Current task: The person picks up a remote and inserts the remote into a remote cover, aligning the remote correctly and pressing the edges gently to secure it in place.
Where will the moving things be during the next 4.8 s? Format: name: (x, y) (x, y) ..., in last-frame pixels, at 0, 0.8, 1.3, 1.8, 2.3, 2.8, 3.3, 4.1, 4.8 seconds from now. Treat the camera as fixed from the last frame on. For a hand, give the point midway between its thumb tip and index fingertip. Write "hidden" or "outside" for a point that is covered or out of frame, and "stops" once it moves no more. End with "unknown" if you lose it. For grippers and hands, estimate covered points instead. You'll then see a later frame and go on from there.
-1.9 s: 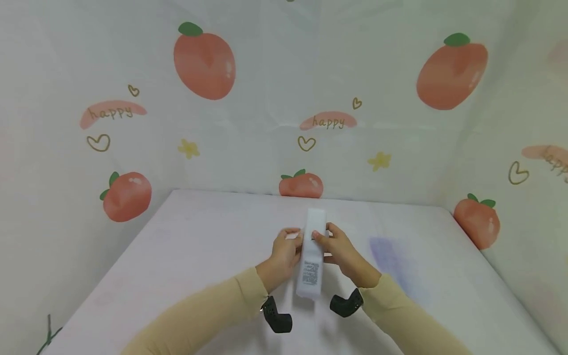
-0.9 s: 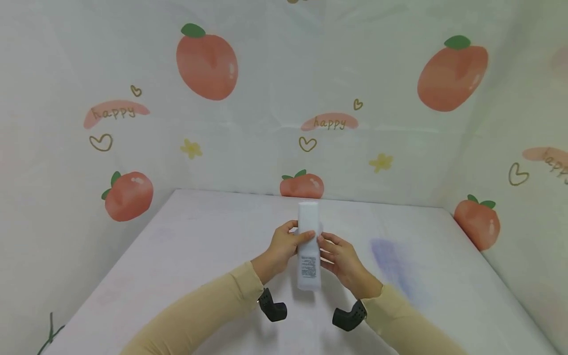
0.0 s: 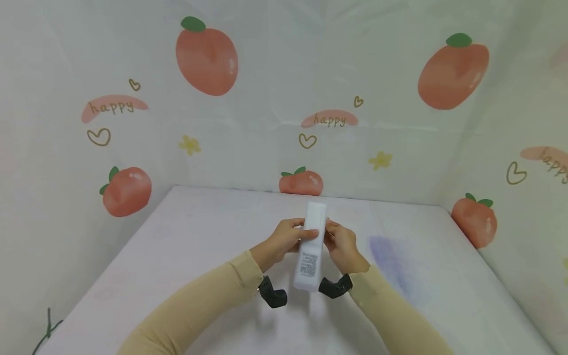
left hand: (314, 230) (311, 226) (304, 230) (301, 226) (311, 223) (309, 222) (308, 221) (308, 220) (304, 227)
right hand: (321, 223) (319, 221) (315, 223) (309, 231) (319, 223) (320, 223) (316, 224) (317, 216) (316, 219)

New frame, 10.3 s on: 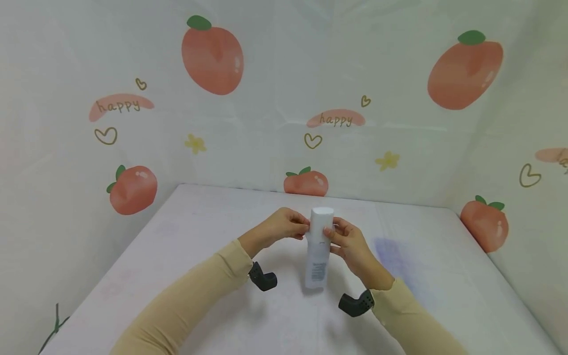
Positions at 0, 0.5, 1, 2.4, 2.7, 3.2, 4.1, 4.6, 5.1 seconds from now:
white remote in a clear cover: (319, 248) (313, 257) (318, 251) (315, 260) (319, 259) (317, 252) (312, 247) (311, 245) (310, 250)
left hand: (308, 229) (301, 216) (304, 232) (301, 211) (302, 215) (311, 211) (308, 213) stops
right hand: (321, 225) (313, 231) (317, 225) (313, 235) (315, 236) (317, 228) (319, 221) (324, 216) (321, 222)

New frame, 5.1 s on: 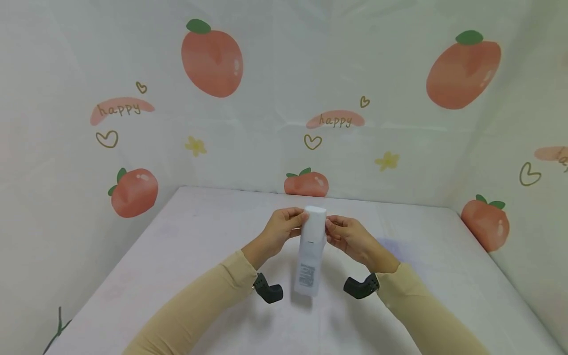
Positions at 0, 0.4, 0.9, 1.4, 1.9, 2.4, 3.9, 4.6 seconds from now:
white remote in a clear cover: (311, 250) (308, 255) (312, 257) (312, 258) (310, 259) (321, 265) (318, 236) (320, 231)
left hand: (307, 216) (310, 217) (313, 219) (316, 223) (312, 223) (316, 230) (310, 232) (307, 229)
right hand: (321, 223) (324, 227) (322, 228) (322, 236) (326, 232) (332, 222) (322, 220) (322, 224)

